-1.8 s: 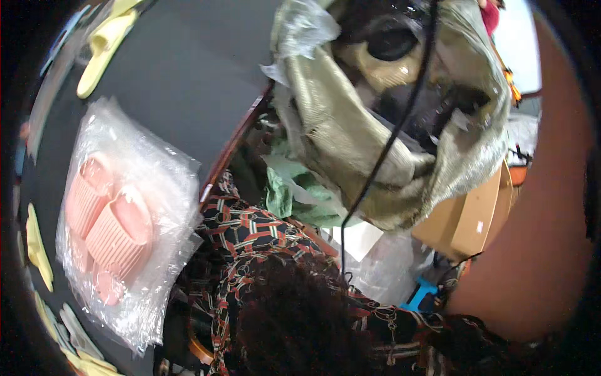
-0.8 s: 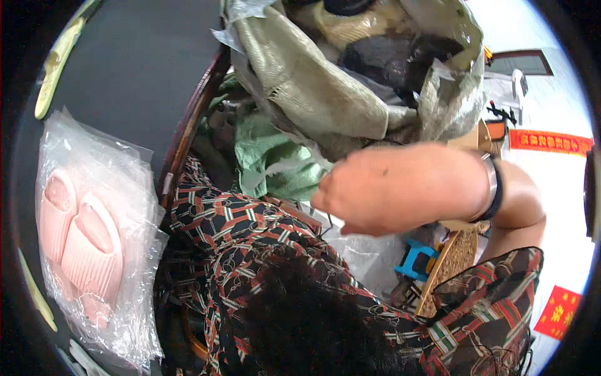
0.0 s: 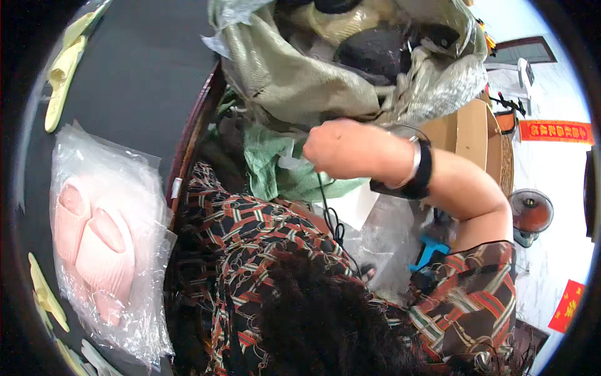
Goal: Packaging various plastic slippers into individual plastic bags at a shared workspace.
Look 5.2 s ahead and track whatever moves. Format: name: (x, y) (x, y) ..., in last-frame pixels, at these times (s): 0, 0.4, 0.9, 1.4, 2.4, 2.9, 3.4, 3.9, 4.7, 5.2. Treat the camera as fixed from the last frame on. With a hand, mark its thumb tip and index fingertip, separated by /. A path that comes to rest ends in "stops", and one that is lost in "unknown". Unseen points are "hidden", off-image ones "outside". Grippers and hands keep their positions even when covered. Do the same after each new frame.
pair of pink slippers: (94, 246) (94, 246) (94, 246) (94, 246) (94, 246) (94, 246) (94, 246) (99, 251) (115, 338) (114, 300)
clear plastic bag: (108, 244) (108, 244) (108, 244) (108, 244) (111, 252) (114, 243) (107, 252) (112, 243) (113, 308) (109, 272)
left hand: (268, 329)/(265, 312) (283, 322)/(278, 308) (325, 304)/(316, 295) (287, 327)/(278, 324) (113, 325)/(118, 314) (110, 348)/(116, 328) (102, 337)/(99, 317) (120, 288)/(89, 258) (119, 342)/(110, 329) (116, 310)/(106, 294)
right hand: (319, 172)/(326, 163) (303, 161)/(305, 157) (304, 122)/(305, 117) (277, 155)/(271, 147) (117, 190)/(111, 166) (116, 177)/(102, 163) (137, 194)/(101, 178) (137, 200)/(112, 185) (129, 196)/(116, 183) (145, 228)/(117, 203)

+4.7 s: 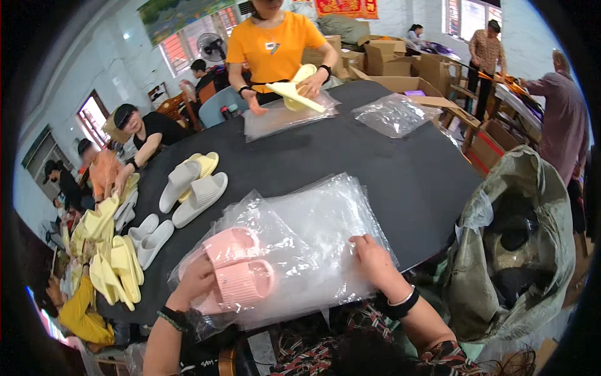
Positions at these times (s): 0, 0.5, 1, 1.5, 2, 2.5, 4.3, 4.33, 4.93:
pair of pink slippers: (228, 271) (267, 268) (234, 282) (251, 280) (171, 235) (320, 240) (284, 239) (277, 241) (96, 225)
clear plastic bag: (242, 263) (282, 256) (286, 256) (300, 251) (304, 242) stops
left hand: (222, 274)/(228, 264) (256, 270)/(262, 258) (225, 284)/(233, 272) (240, 282)/(248, 275) (153, 243)/(155, 235) (321, 233)/(315, 235) (300, 227)/(297, 227) (294, 227)/(290, 228) (107, 215)/(105, 215)
right hand: (354, 253)/(354, 239) (342, 274)/(344, 247) (344, 273)/(348, 243) (335, 266)/(344, 237) (307, 261)/(317, 232) (344, 289)/(350, 269) (362, 287)/(363, 262) stops

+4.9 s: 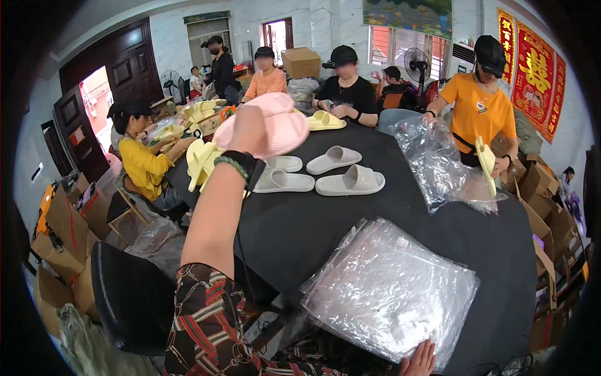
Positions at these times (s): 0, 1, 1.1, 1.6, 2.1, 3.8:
pair of pink slippers: (266, 127) (349, 203) stops
left hand: (278, 128)/(276, 127) (387, 333)/(400, 308) (388, 333)/(401, 306) (390, 330)/(405, 307) (389, 328)/(405, 304) (335, 283)/(334, 267)
right hand: (406, 360)/(423, 344) outside/(485, 367) outside unknown

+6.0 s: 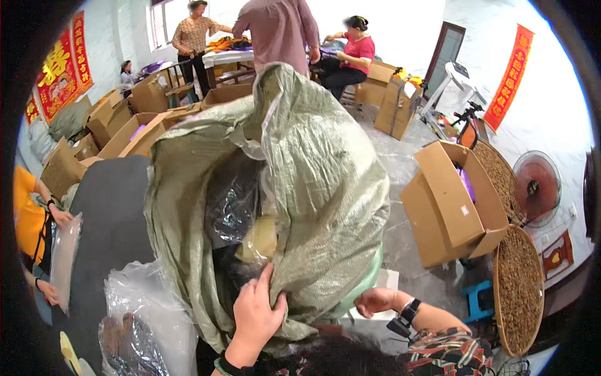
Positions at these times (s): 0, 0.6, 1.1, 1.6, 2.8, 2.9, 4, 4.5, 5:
pair of black slippers: (131, 350) (131, 350) (131, 350) (131, 350) (131, 350) (131, 350) (131, 350) (131, 350) (145, 360)
clear plastic bag: (133, 346) (133, 346) (133, 346) (133, 346) (133, 346) (133, 346) (133, 346) (133, 346) (153, 363)
large olive woven sack: (268, 207) (275, 206) (273, 218) (275, 209) (210, 231) stops
left hand: (282, 297)/(268, 266) (315, 297)/(308, 277) (308, 313)/(300, 292) (317, 307)/(295, 279) outside outside outside outside outside
right hand: (362, 302)/(360, 312) (357, 256)/(346, 252) (360, 252)/(345, 254) (380, 247)/(381, 240) (167, 374)/(147, 358) (150, 369)/(132, 352) (172, 340)/(148, 310) (178, 338)/(153, 306) (123, 304)/(131, 296)

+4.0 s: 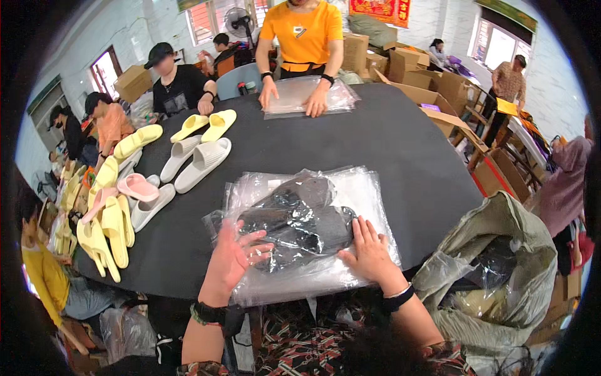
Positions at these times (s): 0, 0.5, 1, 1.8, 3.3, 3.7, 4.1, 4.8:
pair of black slippers: (299, 224) (299, 224) (302, 231) (298, 233) (307, 232) (311, 232) (309, 226) (309, 226)
clear plastic bag: (289, 228) (289, 228) (299, 237) (295, 238) (302, 236) (309, 236) (301, 239) (302, 229)
left hand: (227, 222)/(244, 219) (217, 232)/(233, 235) (249, 199)/(243, 213) (244, 209)/(241, 222) (228, 199)/(243, 208) (231, 191)/(251, 198) (229, 212)/(244, 210) (283, 254)/(289, 221)
right hand: (340, 254)/(356, 221) (346, 260)/(366, 226) (351, 195)/(357, 198) (340, 185)/(343, 188) (359, 168)/(358, 172) (368, 165)/(370, 161) (354, 276)/(358, 203) (364, 277)/(365, 212)

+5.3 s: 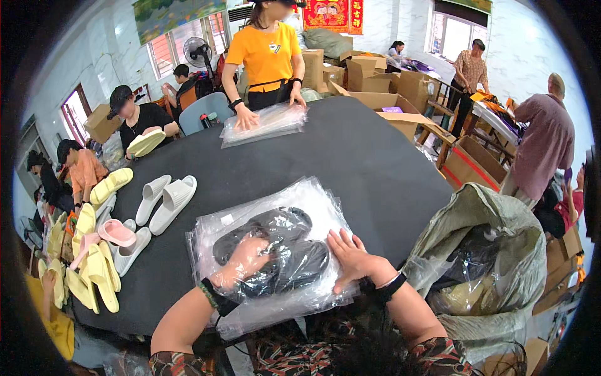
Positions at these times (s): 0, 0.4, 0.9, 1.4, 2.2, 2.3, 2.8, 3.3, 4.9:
pair of black slippers: (274, 252) (186, 282) (288, 225) (278, 143) (272, 219) (246, 225) (196, 190) (279, 271) (253, 240)
left hand: (267, 257)/(266, 251) (174, 278)/(174, 273) (266, 226)/(258, 222) (234, 130)/(224, 118) (273, 209)/(264, 211) (246, 207)/(235, 210) (187, 170)/(172, 178) (294, 258)/(283, 262) (269, 224)/(260, 226)
right hand: (339, 293)/(330, 235) (339, 295)/(328, 235) (318, 325)/(305, 277) (320, 321)/(289, 292) (325, 321)/(291, 292) (324, 322)/(290, 292) (314, 330)/(285, 295) (347, 299)/(342, 287) (318, 290)/(323, 251)

